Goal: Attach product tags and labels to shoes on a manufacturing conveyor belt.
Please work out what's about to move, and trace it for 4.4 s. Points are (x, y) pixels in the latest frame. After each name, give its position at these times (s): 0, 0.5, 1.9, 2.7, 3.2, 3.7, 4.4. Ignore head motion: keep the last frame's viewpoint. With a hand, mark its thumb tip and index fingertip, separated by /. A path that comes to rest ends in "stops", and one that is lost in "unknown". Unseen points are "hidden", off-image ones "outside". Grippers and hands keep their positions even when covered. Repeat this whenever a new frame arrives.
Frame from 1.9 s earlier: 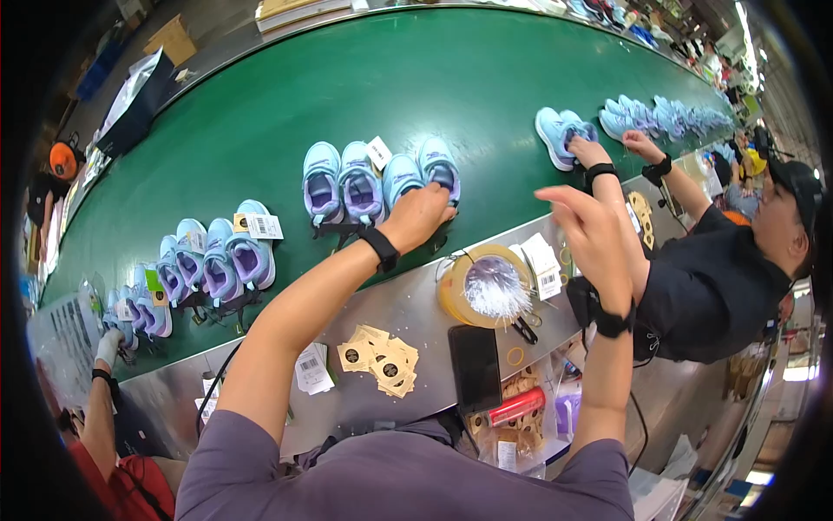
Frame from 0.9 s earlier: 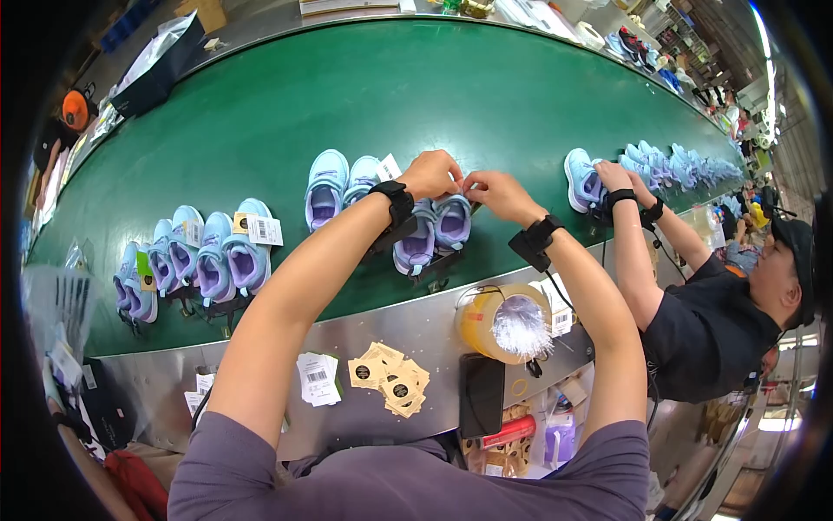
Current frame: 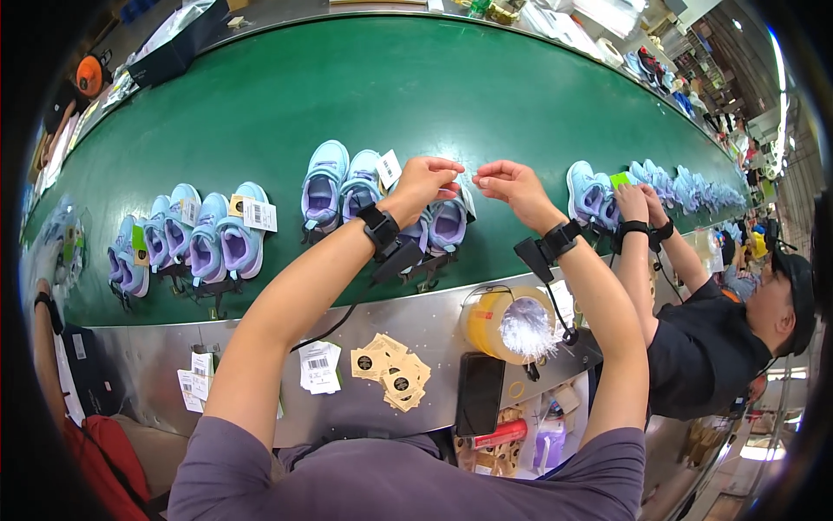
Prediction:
bunch of hang tags on a plastic loop: (467, 201) (461, 208) (405, 198) stops
white and green barcode tag: (319, 366) (319, 366) hidden hidden (309, 361) (323, 362) (425, 372)
tan hang tag with black circle: hidden hidden hidden hidden (369, 397) (417, 388) (459, 368)
left hand: (456, 172)/(462, 170) (458, 186)/(447, 161) (573, 372)/(605, 355) (507, 397)/(534, 378) (298, 371)/(279, 369) (325, 371)/(323, 369) (431, 379)/(428, 376)
right hand: (484, 178)/(479, 173) (467, 180)/(463, 174) (604, 382)/(603, 371) (555, 442)/(551, 433) (373, 397)/(390, 393) (439, 388)/(439, 383) (464, 372)/(472, 374)

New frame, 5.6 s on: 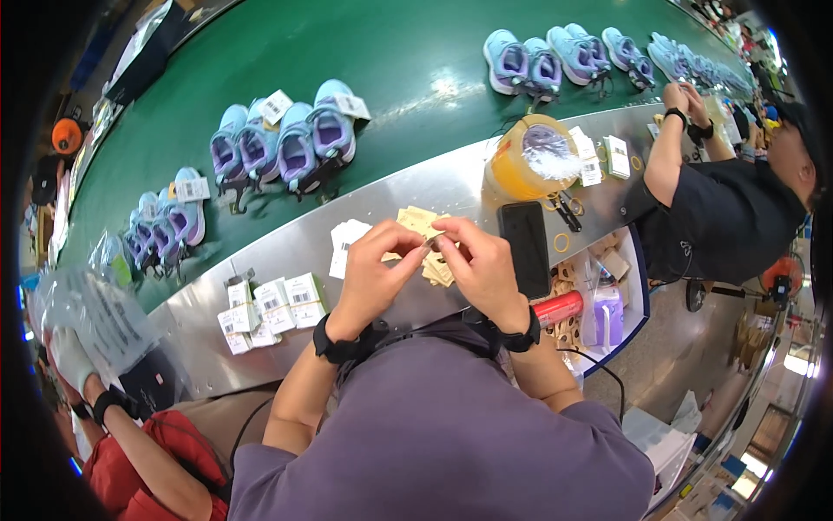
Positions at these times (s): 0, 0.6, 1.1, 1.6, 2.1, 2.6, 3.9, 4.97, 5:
pair of light blue sneakers: (523, 65) (523, 65) (533, 30) (387, 35) (349, 53) (265, 133) stops
pair of light blue sneakers: (578, 52) (578, 52) (578, 52) (566, 24) (454, 45) (424, 61) (420, 69) (405, 77) (402, 78)
white and green barcode tag: (431, 242) (636, 132) (665, 50) (592, 19) (512, 1) outside hidden outside (386, 0)
tan hang tag with black circle: (436, 241) (653, 153) (673, 46) hidden hidden hidden hidden hidden hidden
left hand: (421, 248)/(420, 241) (645, 174)/(652, 162) (606, 26)/(598, 18) outside (383, 5)/(367, 6) outside outside (375, 2)/(378, 0) (373, 2)/(375, 2)
right hand: (444, 237)/(440, 224) (661, 148)/(661, 141) (674, 34)/(671, 29) outside outside outside outside outside outside

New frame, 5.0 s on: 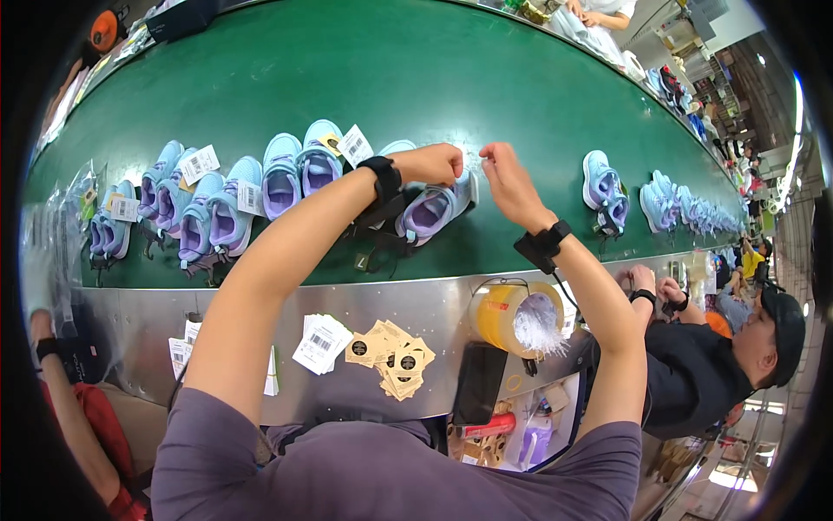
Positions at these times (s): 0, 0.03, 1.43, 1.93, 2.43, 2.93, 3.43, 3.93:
pair of light blue sneakers: (427, 202) (423, 201) (374, 206) stops
white and green barcode tag: (472, 189) (467, 189) (426, 174) (395, 155) stops
white and green barcode tag: (320, 344) (320, 344) (320, 344) (320, 344) hidden hidden hidden (364, 449)
left hand: (451, 180)/(455, 176) (448, 179)/(451, 177) (432, 185)/(428, 162) (553, 257)/(580, 228) (638, 434)/(664, 425) (594, 460)/(626, 447) (539, 472)/(573, 469) (367, 442)/(348, 440)
right hand: (481, 170)/(481, 155) (481, 166)/(481, 151) (436, 174)/(438, 168) (657, 288)/(661, 275) (640, 440)/(647, 440) (627, 480)/(630, 480) (544, 509)/(546, 506) (431, 456)/(443, 453)

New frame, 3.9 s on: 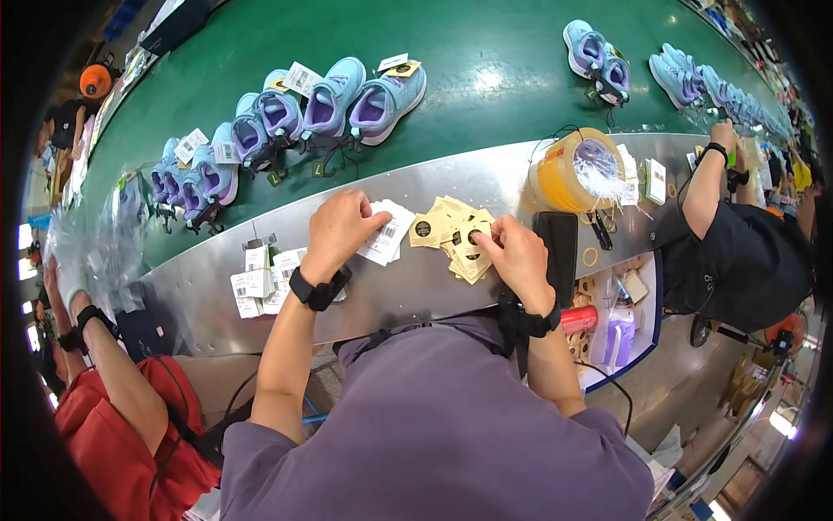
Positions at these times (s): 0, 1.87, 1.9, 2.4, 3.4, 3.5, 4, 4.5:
pair of light blue sneakers: (596, 60) (596, 60) (596, 60) (596, 60) (596, 60) (596, 60) outside outside
pair of light blue sneakers: (677, 76) (677, 76) (677, 76) (677, 76) (677, 76) (677, 76) outside outside
white and green barcode tag: (384, 232) (470, 226) (471, 225) (469, 188) (667, 21) (672, 13) outside outside
tan hang tag with black circle: (476, 238) (496, 188) (497, 188) (623, 170) hidden hidden hidden hidden
left hand: (385, 215)/(360, 218) (488, 191)/(482, 185) (488, 194)/(483, 187) (620, 216)/(646, 199) outside outside outside outside
right hand: (482, 236)/(500, 234) (512, 198)/(516, 191) (511, 200)/(515, 192) (636, 191)/(622, 189) unknown

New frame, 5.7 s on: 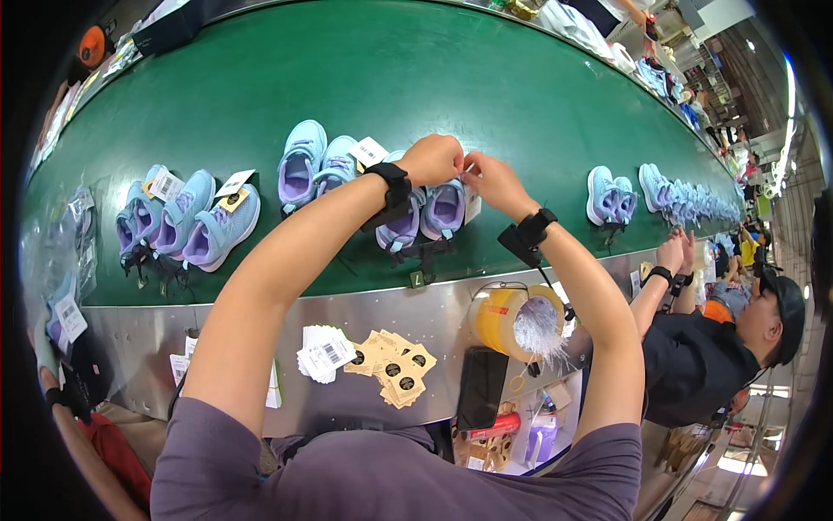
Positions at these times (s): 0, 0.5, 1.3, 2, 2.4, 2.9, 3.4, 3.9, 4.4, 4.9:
pair of light blue sneakers: (423, 212) (343, 224) stops
white and green barcode tag: (472, 204) (381, 223) hidden hidden hidden hidden hidden hidden hidden hidden
left hand: (453, 172)/(458, 167) (345, 200)/(355, 195) (229, 249)/(239, 221) (160, 277)/(170, 248) (133, 363)/(134, 332) unknown
right hand: (466, 177)/(465, 173) (368, 194)/(363, 189) (234, 241)/(236, 235) (158, 269)/(162, 259) (138, 359)/(139, 353) unknown

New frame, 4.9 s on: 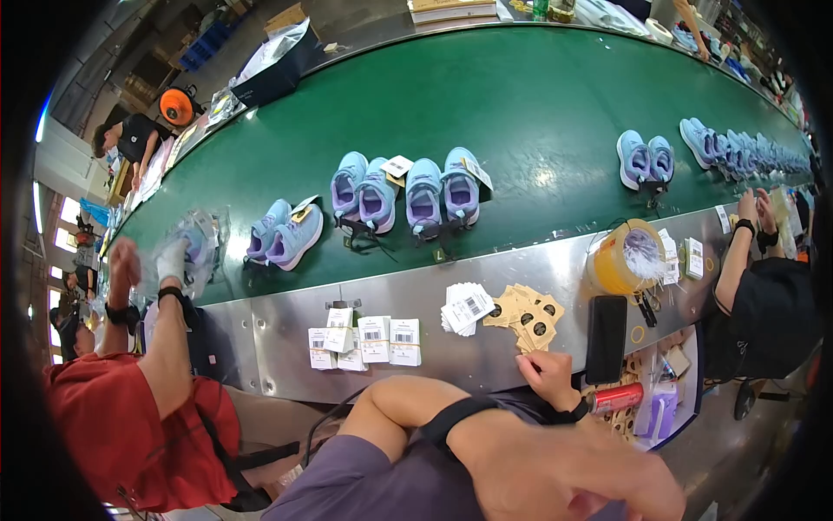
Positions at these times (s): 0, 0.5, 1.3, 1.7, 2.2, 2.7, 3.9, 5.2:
left hand: outside/(666, 484) (641, 364)/(649, 370) (509, 480)/(491, 484) outside outside (532, 494)/(495, 505) (647, 206)/(661, 206) (763, 337)/(763, 342)

